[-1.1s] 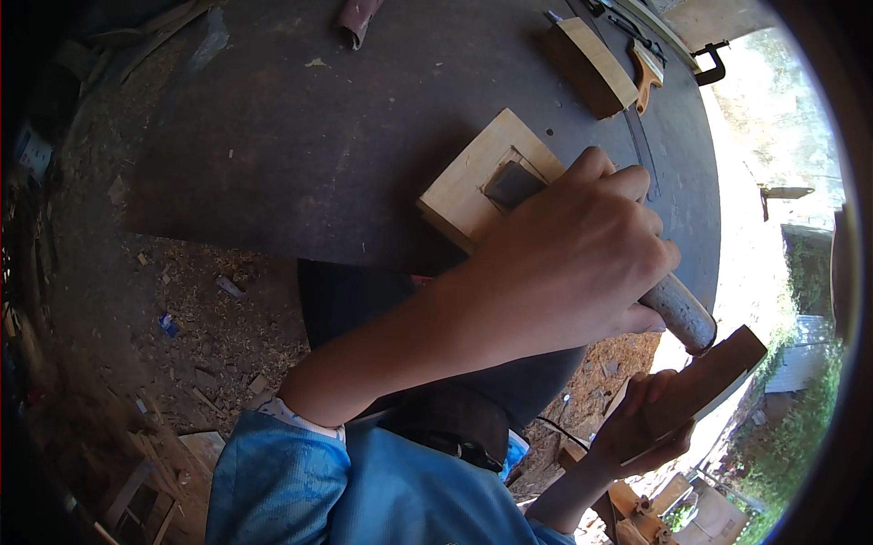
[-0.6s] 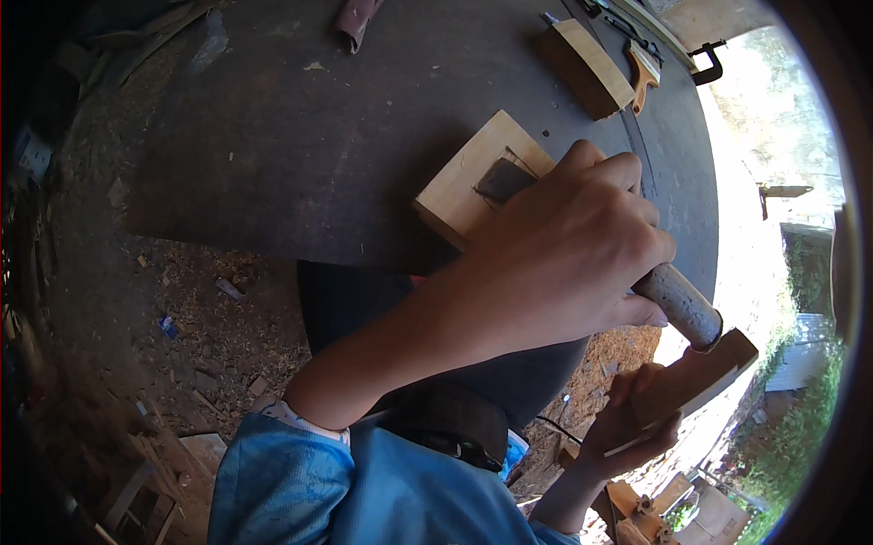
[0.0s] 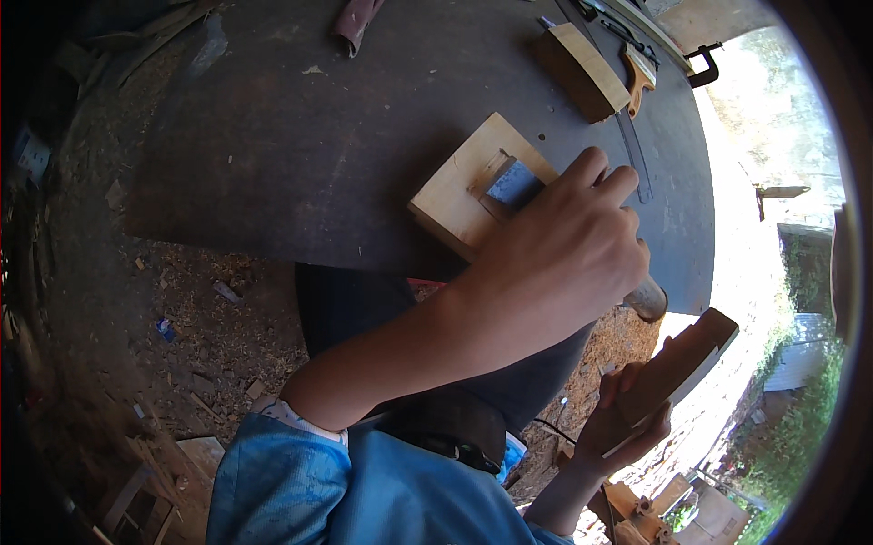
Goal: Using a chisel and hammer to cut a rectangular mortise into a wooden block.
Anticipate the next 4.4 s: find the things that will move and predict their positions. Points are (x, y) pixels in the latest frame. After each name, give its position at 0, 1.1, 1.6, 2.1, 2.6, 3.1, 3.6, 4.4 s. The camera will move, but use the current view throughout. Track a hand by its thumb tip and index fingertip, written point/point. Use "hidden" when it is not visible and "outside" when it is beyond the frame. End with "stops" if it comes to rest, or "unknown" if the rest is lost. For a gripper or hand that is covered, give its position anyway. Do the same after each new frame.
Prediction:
wide chisel with wooden handle: (638, 290) (669, 288) (668, 278) (665, 262) (657, 254) (653, 254) (649, 249) (642, 240)
wooden stick mallet: (671, 373) (676, 386) (723, 401) (731, 405) (728, 386) (706, 352) (688, 341) (728, 368)
light wooden block with mortise: (477, 184) (477, 184) (477, 184) (477, 184) (477, 184) (477, 184) (451, 173) (455, 171)
left hand: (621, 270)/(595, 255) (671, 335)/(662, 264) (670, 320)/(657, 253) (656, 303)/(639, 241) (646, 289)/(624, 236) (637, 284)/(633, 228) (650, 285)/(621, 236) (639, 274)/(608, 228)
right hand: (671, 390)/(663, 355) (688, 407)/(677, 361) (706, 412)/(714, 371) (730, 409)/(731, 359) (725, 392)/(726, 347) (714, 365)/(709, 324) (679, 365)/(677, 326) (710, 393)/(720, 346)

